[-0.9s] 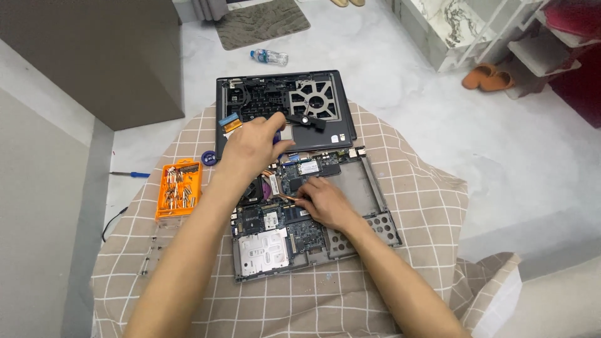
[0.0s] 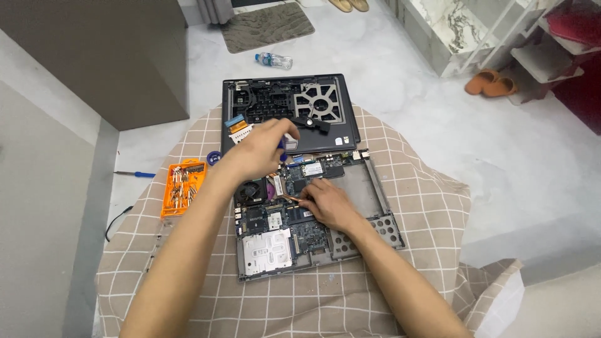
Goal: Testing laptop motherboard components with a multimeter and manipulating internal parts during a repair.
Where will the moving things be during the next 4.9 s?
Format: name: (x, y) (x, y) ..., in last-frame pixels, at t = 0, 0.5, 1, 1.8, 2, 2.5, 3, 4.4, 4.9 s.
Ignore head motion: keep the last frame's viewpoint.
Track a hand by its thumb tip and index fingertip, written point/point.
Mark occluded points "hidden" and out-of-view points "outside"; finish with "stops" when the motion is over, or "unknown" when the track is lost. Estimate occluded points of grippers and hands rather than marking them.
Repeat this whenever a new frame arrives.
blue-handled screwdriver: (282, 148) (282, 151) (283, 154) (277, 156) (278, 147) (272, 144) (271, 145) (266, 147) (248, 152)
left hand: (279, 151)/(291, 137) (284, 145)/(266, 139) (284, 151)/(289, 137) (288, 143)/(262, 139) (279, 152)/(284, 133) (280, 147)/(273, 132) (278, 149)/(275, 130) (279, 152)/(269, 135) (259, 155)/(249, 139)

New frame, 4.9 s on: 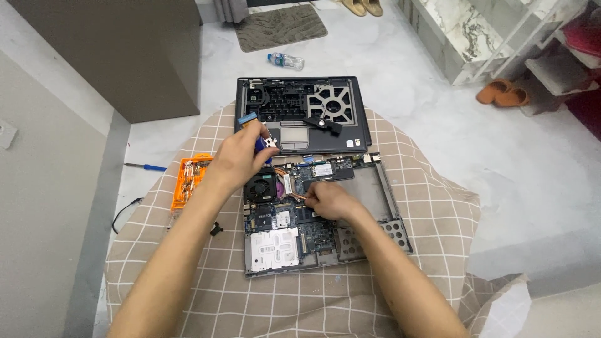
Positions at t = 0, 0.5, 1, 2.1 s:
blue-handled screwdriver: (262, 149) (265, 149) (275, 147) (266, 142)
left hand: (272, 153)/(264, 136) (274, 152)/(269, 137) (280, 151)/(281, 135) (270, 146)/(268, 130)

